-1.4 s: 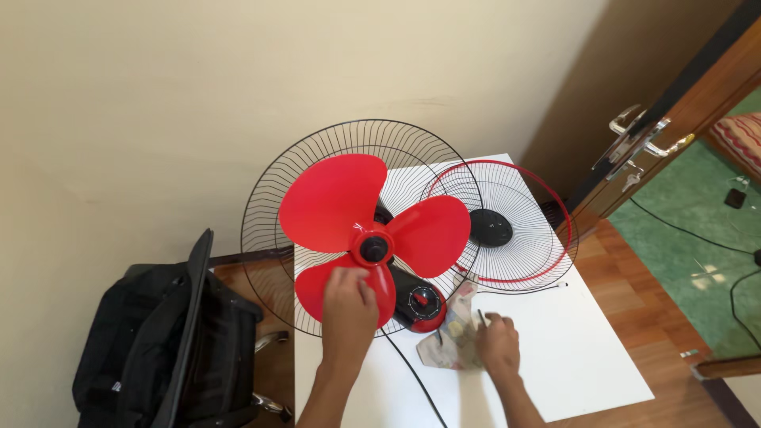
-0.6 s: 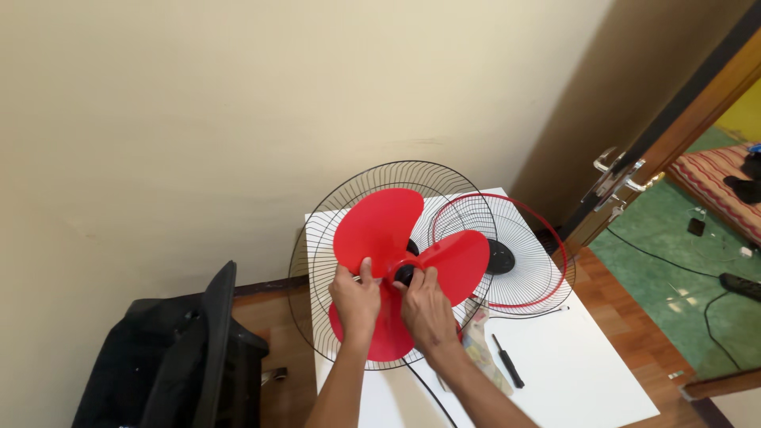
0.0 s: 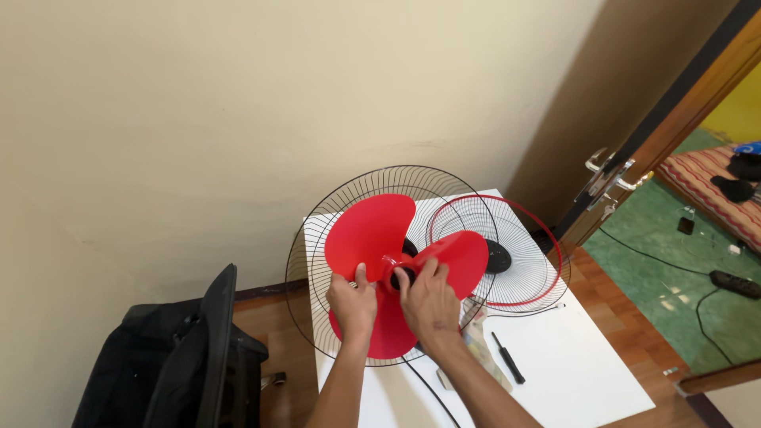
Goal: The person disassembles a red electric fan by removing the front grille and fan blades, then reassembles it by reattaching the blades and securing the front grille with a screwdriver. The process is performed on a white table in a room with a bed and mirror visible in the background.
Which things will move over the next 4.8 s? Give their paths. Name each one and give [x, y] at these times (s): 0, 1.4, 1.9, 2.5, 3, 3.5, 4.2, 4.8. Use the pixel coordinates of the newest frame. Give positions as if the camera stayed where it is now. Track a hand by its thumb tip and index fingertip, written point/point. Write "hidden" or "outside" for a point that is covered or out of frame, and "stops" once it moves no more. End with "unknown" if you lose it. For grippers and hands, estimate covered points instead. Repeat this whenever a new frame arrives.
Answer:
red three-blade fan propeller: [395, 267] [398, 268] [397, 272] [421, 281] [588, 295] [547, 293] [547, 347] [563, 361]
black blade cap nut: [402, 278] hidden hidden hidden hidden hidden hidden outside
left hand: [363, 264]/[358, 269] [371, 268]/[369, 267] [368, 266]/[367, 263] [418, 283]/[378, 267] [527, 306]/[519, 293] [520, 325]/[517, 319] [507, 400]/[503, 395] outside
right hand: [400, 273]/[422, 280] [428, 311]/[431, 309] [410, 276]/[405, 289] [425, 287]/[442, 289] [591, 297]/[617, 308] [558, 298]/[571, 298] [566, 346]/[571, 337] outside/[511, 423]

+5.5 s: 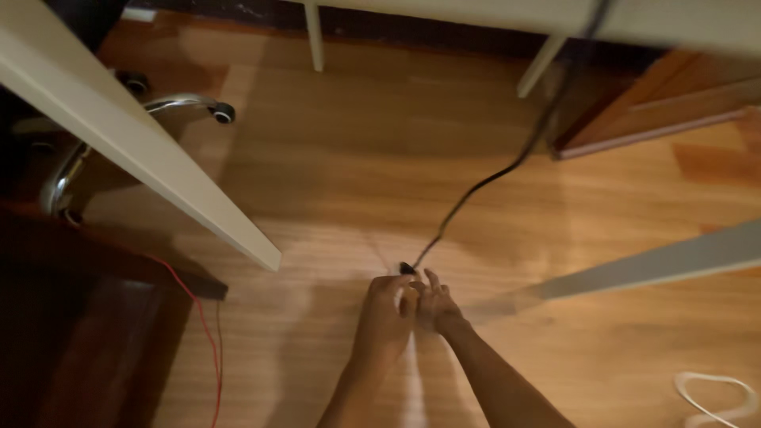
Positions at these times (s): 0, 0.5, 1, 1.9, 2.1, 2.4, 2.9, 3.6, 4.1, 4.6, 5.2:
black blade cap nut: [407, 269] hidden hidden hidden hidden outside outside hidden hidden hidden hidden
black power cord with plug: [511, 166] [454, 228] [151, 149] outside [383, 67] [364, 10] outside stops
left hand: [409, 295]/[409, 278] [416, 319]/[415, 301] [369, 256]/[381, 234] [350, 162]/[278, 125] [351, 150]/[310, 134] [336, 142]/[327, 133] [521, 67]/[491, 49] outside unknown
right hand: [423, 305]/[412, 283] [403, 302]/[398, 308] [409, 282]/[403, 271] unknown

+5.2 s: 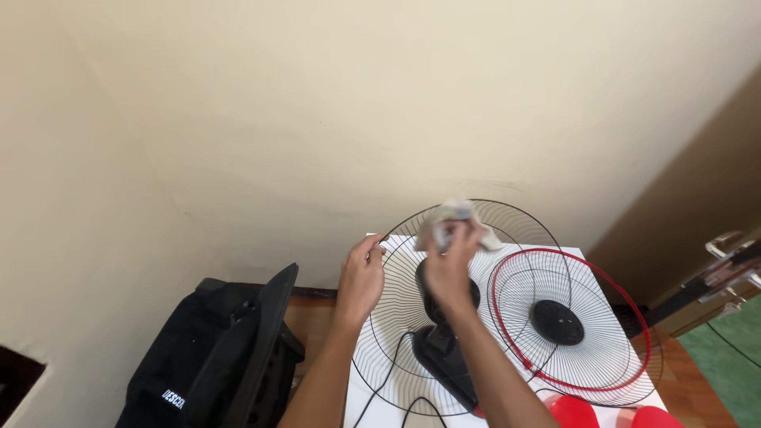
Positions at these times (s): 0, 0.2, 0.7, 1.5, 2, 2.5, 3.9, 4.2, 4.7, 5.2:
red three-blade fan propeller: [606, 417] [606, 417] [606, 417] [606, 417] [606, 417] [606, 417] outside outside [674, 391] [578, 364]
pale patterned cloth: [454, 225] [413, 278] [491, 236] [404, 360] [427, 342] [386, 360] [435, 425] stops
left hand: [374, 245]/[379, 235] [384, 240]/[382, 235] [375, 257]/[382, 229] [368, 253]/[375, 222] [370, 260]/[373, 261] [368, 264]/[369, 256] outside [556, 407]/[558, 393] [540, 362]/[534, 334] [527, 331]/[524, 311]
right hand: [429, 239]/[446, 229] [379, 311]/[373, 288] [515, 255]/[495, 236] [406, 410]/[399, 378] [401, 368]/[411, 339] [394, 398]/[384, 372] outside outside [611, 368]/[603, 346] [613, 396]/[591, 364]

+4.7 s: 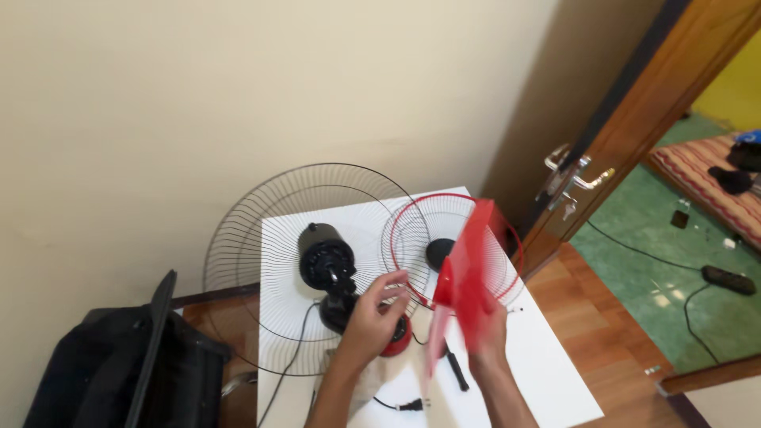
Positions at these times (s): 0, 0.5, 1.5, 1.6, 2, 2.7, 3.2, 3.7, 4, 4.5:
red three-blade fan propeller: [461, 285] [435, 291] [342, 276] [339, 278] [353, 286] [362, 279] [400, 295] [383, 284] [369, 281] [373, 281]
black fan body with rear wire grille: [326, 258] [326, 258] [326, 258] [335, 239] [336, 252] [331, 253] stops
left hand: [406, 294]/[404, 272] [389, 270]/[388, 253] [254, 214]/[234, 202] [252, 212]/[252, 205] [252, 232]/[258, 215] [262, 251]/[261, 230] [268, 231]/[263, 232] [268, 226]/[265, 231] stops
right hand: [463, 284]/[464, 268] [474, 307]/[461, 286] [342, 290]/[376, 263] [339, 293]/[374, 268] [359, 298]/[379, 279] [368, 290]/[392, 271] [400, 315]/[415, 293] [380, 300]/[400, 278] [364, 297]/[384, 279] [368, 298]/[387, 285]

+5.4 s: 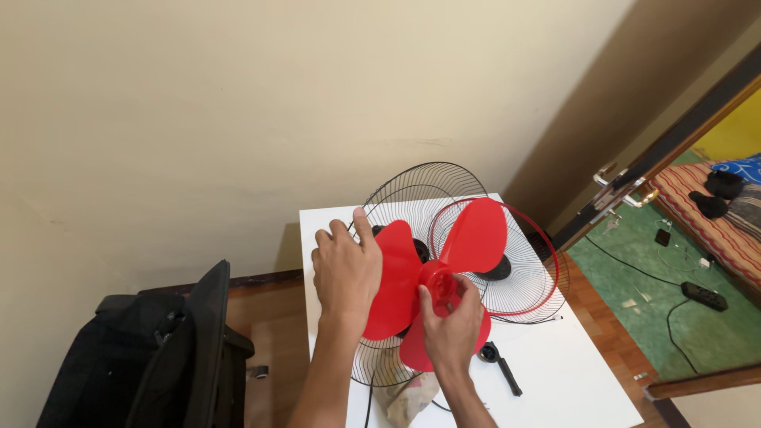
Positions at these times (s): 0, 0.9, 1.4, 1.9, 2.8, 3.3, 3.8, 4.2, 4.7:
red three-blade fan propeller: [434, 282] [419, 272] [433, 267] [432, 272] stops
black blade cap nut: [489, 352] [489, 352] [483, 344] [482, 355] [444, 274] [440, 275] stops
black fan body with rear wire grille: [410, 251] [376, 252] [372, 246] stops
left hand: [361, 217]/[347, 236] [338, 220]/[339, 252] [414, 265]/[411, 255] [427, 291]/[416, 270] [419, 266]/[400, 267] [416, 270]/[402, 268] [418, 270]/[405, 271] [423, 281]/[411, 273] [422, 277]/[412, 273]
right hand: [421, 289]/[452, 276] [417, 271]/[437, 276] [487, 334]/[491, 330] [483, 366]/[478, 350] [431, 284]/[441, 268] [427, 277]/[434, 285] [426, 289]/[436, 273] stops

